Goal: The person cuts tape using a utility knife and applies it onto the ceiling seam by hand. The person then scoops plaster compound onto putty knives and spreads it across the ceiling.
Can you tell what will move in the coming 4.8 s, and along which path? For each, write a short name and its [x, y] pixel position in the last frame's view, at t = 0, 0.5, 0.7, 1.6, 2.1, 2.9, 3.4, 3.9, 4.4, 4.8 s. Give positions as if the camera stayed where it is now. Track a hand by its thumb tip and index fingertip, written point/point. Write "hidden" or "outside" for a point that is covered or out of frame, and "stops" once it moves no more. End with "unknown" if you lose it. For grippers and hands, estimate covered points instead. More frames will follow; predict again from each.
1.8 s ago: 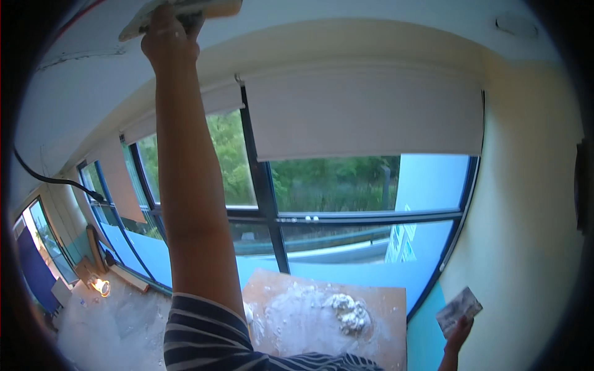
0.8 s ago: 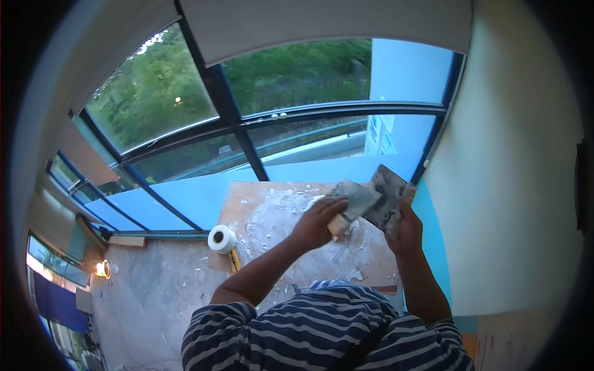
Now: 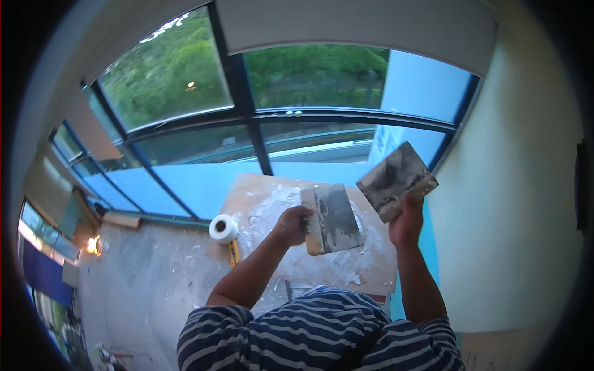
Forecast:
wide putty knife with pale wooden handle: [331, 219] [321, 155] outside hidden hidden hidden hidden hidden hidden hidden
wide putty knife with dark stained blade: [397, 181] [383, 211] [398, 221] [433, 257] [446, 272] [447, 272] [439, 269] [447, 280] [444, 276] [437, 266]
left hand: [309, 209]/[323, 209] [288, 148]/[301, 139] outside unknown
right hand: [406, 198]/[409, 185] [386, 228]/[394, 219] [399, 238]/[405, 228] [432, 270]/[440, 263] [444, 284]/[453, 278] [445, 283]/[455, 276] [439, 280]/[445, 274] [446, 289]/[451, 287] [443, 286]/[450, 282] [438, 277]/[445, 272]

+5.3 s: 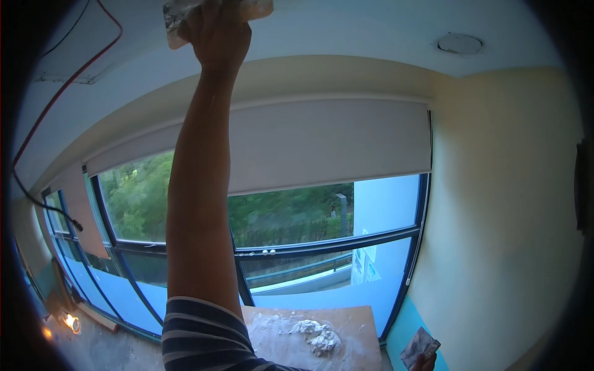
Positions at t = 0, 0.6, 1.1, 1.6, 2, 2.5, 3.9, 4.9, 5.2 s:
wide putty knife with pale wooden handle: [218, 14] [258, 37] [236, 30] [229, 64] [161, 58] [292, 265] [289, 348] [278, 356] [283, 358]
wide putty knife with dark stained blade: [420, 349] [422, 349] [419, 345] [418, 343] [410, 338] [350, 313] [324, 308] [334, 316] [336, 315]
left hand: [238, 6]/outside [268, 43]/[278, 29] [249, 35]/[263, 18] [235, 72]/[241, 54] [176, 56]/[157, 49] [291, 277]/[285, 267] [274, 347]/[277, 344] [261, 352]/[271, 351] [267, 353]/[278, 352]
right hand: [421, 355]/[428, 349] [422, 356]/[429, 354] [420, 352]/[426, 350] [419, 350]/[426, 346] [413, 344]/[419, 340] [364, 315]/[359, 308] [342, 308]/[338, 300] [346, 318]/[345, 311] [343, 323]/[347, 312]

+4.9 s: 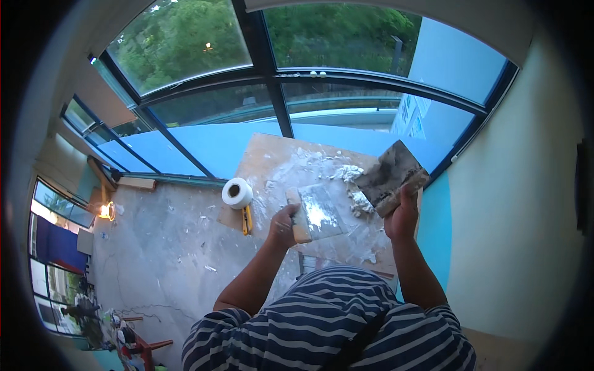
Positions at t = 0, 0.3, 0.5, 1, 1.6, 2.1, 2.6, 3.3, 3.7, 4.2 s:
wide putty knife with pale wooden handle: [314, 212] [320, 217] [326, 219] [211, 82] hidden hidden hidden [273, 81] [330, 190] [339, 206]
wide putty knife with dark stained blade: [392, 178] [395, 177] [387, 183] [387, 187] [479, 187] [510, 233] [512, 229] [429, 217] [384, 217] [393, 200]
left hand: [296, 205]/[307, 205] [302, 209]/[315, 208] [311, 209]/[325, 213] [202, 109]/[196, 102] unknown
right hand: [406, 187]/[405, 175] [401, 192]/[407, 178] [384, 199]/[388, 188] [391, 199]/[394, 194] [480, 203]/[485, 194] [507, 237]/[512, 234] [514, 236]/[516, 233] [447, 217]/[442, 213] [398, 215]/[389, 211] [407, 200]/[395, 196]

